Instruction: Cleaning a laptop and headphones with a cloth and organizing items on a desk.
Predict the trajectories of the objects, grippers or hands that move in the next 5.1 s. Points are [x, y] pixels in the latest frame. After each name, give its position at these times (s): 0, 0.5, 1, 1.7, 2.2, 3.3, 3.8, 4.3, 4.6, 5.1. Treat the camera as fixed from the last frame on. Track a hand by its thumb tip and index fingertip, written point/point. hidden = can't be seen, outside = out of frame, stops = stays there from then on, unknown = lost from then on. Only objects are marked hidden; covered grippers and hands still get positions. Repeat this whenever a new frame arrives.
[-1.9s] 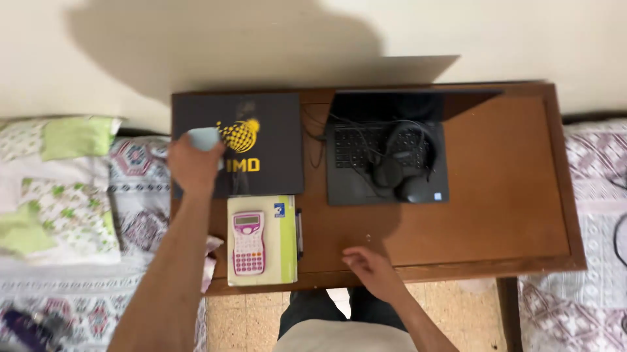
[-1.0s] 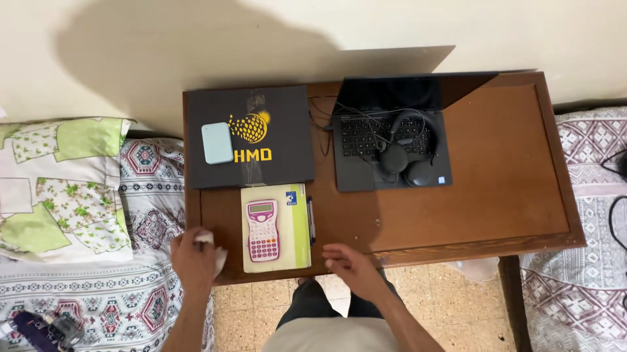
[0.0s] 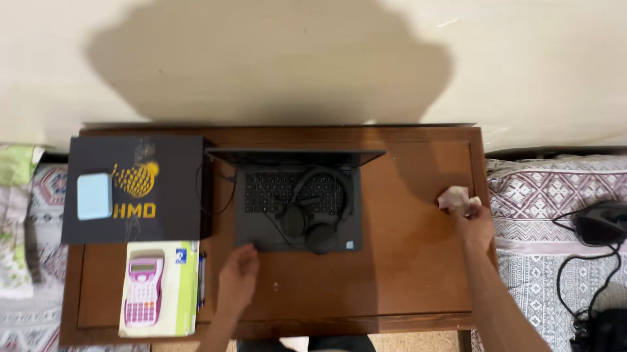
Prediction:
black wired headphones: [315, 211] [321, 210] [277, 235] [256, 261] [338, 275] [300, 296] [284, 270] [264, 261] [252, 270] [240, 255]
left hand: [255, 260]/[250, 247] [311, 226]/[291, 186] [268, 268]/[244, 240] [134, 227]/[151, 224] [131, 237]/[150, 236] unknown
right hand: [458, 206]/[476, 206] [331, 221]/[348, 220] [303, 240]/[312, 236] [275, 260]/[281, 233] [360, 261]/[354, 247] [319, 284]/[307, 263] [309, 270]/[303, 250] [281, 257]/[275, 244] [272, 261]/[269, 250] [260, 251]/[257, 241]

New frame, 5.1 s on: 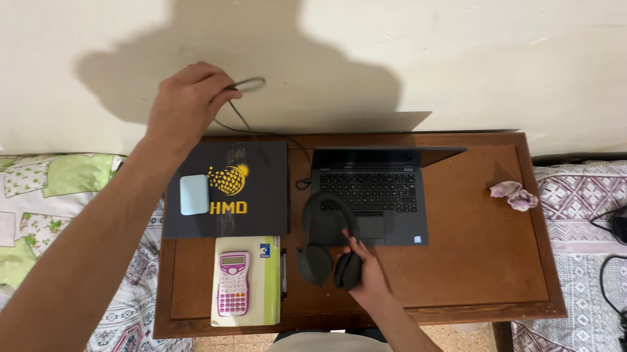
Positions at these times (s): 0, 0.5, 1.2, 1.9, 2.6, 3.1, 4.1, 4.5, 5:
black wired headphones: [329, 244] [264, 198] [269, 190] [267, 195] [267, 198] [266, 192] [256, 188] [250, 190] [263, 190]
left hand: [238, 93]/[230, 84] [214, 49]/[208, 30] [263, 183]/[262, 181] [266, 191]/[257, 175] [284, 237]/[240, 211] [288, 219]/[252, 202] [247, 214]/[228, 195] [244, 213]/[220, 195] [260, 278]/[224, 259]
right hand: [354, 239]/[346, 232] [288, 196]/[284, 193] [295, 203]/[301, 197] [329, 234]/[323, 227] [431, 278]/[431, 271] [423, 276]/[426, 271] [266, 235]/[273, 200] [259, 233]/[269, 192] [363, 282]/[364, 268]

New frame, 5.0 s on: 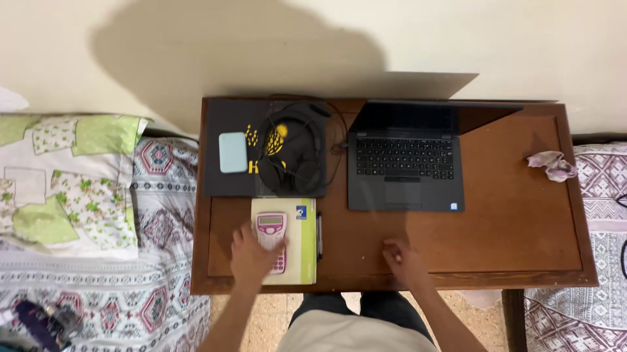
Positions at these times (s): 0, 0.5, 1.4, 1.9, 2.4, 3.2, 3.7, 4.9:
black laptop: [405, 156] [405, 156] [405, 156] [405, 156] [405, 156] [405, 156] [405, 156] [418, 162]
pair of ballpoint pens: [319, 235] [319, 235] [319, 235] [328, 231] [339, 204] [320, 224] [311, 225] [325, 223]
left hand: [286, 244]/[250, 225] [248, 240]/[239, 244] [249, 251]/[234, 247] [276, 265]/[243, 252] [281, 268]/[248, 248] [277, 266]/[256, 250] [314, 255]/[318, 247] [368, 210]/[361, 196]
right hand: [386, 252]/[387, 239] [348, 258]/[347, 249] [310, 287]/[302, 261] [320, 245]/[334, 234] [332, 216]/[340, 212] [353, 235]/[355, 234] [408, 266]/[410, 262] [498, 166]/[497, 158]

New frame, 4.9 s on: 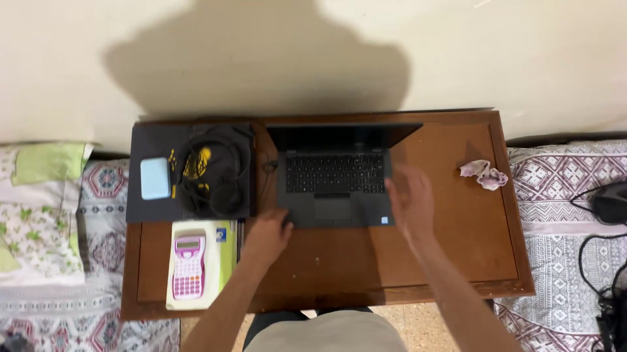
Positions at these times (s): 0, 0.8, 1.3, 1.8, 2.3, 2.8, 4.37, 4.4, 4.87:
black laptop: [335, 174] [336, 166] [339, 169] [334, 168] [330, 173] [332, 175] [310, 162] stops
left hand: [288, 224]/[283, 209] [295, 253]/[292, 220] [289, 200]/[279, 181] [266, 116]/[261, 109] [262, 120]/[262, 116] [262, 160]/[260, 147] [299, 265]/[278, 224] [299, 267]/[278, 224] [309, 267]/[274, 234]
right hand: [401, 176]/[402, 168] [365, 101]/[367, 97] [396, 197]/[411, 190] [384, 219]/[393, 214] [383, 225]/[389, 219] [385, 231]/[394, 227] [405, 287]/[408, 277] [407, 293]/[409, 284] [428, 294]/[414, 283]

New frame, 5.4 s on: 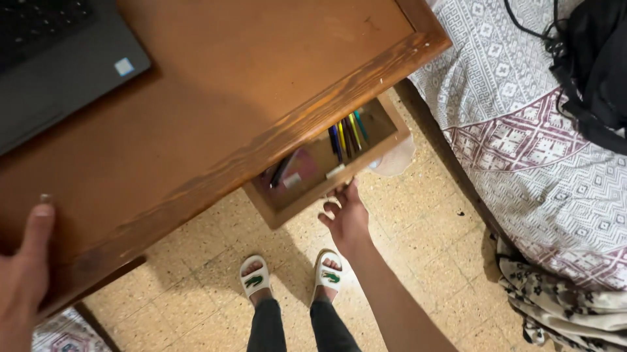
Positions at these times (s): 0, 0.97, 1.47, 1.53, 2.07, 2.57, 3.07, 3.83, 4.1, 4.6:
wooden drawer: [328, 161] [327, 181] stops
bunch of dark pens: [281, 170] [281, 170] [275, 210] [274, 209] [281, 168] [275, 207] [277, 208] [279, 203] stops
pink protractor: [296, 172] [296, 172] [296, 172] [296, 172] [296, 172] [296, 172] [296, 172] [296, 172] [303, 195] [292, 201]
left hand: [55, 217]/[34, 221] [35, 208]/[28, 221] unknown
right hand: [356, 180]/[338, 190] [373, 210]/[362, 214] [306, 200]/[290, 188] [306, 199]/[290, 185] [309, 176]/[306, 166] [285, 211]/[294, 200] [292, 208]/[292, 195] [327, 177]/[321, 167] [339, 183]/[335, 173] [300, 211]/[328, 156]

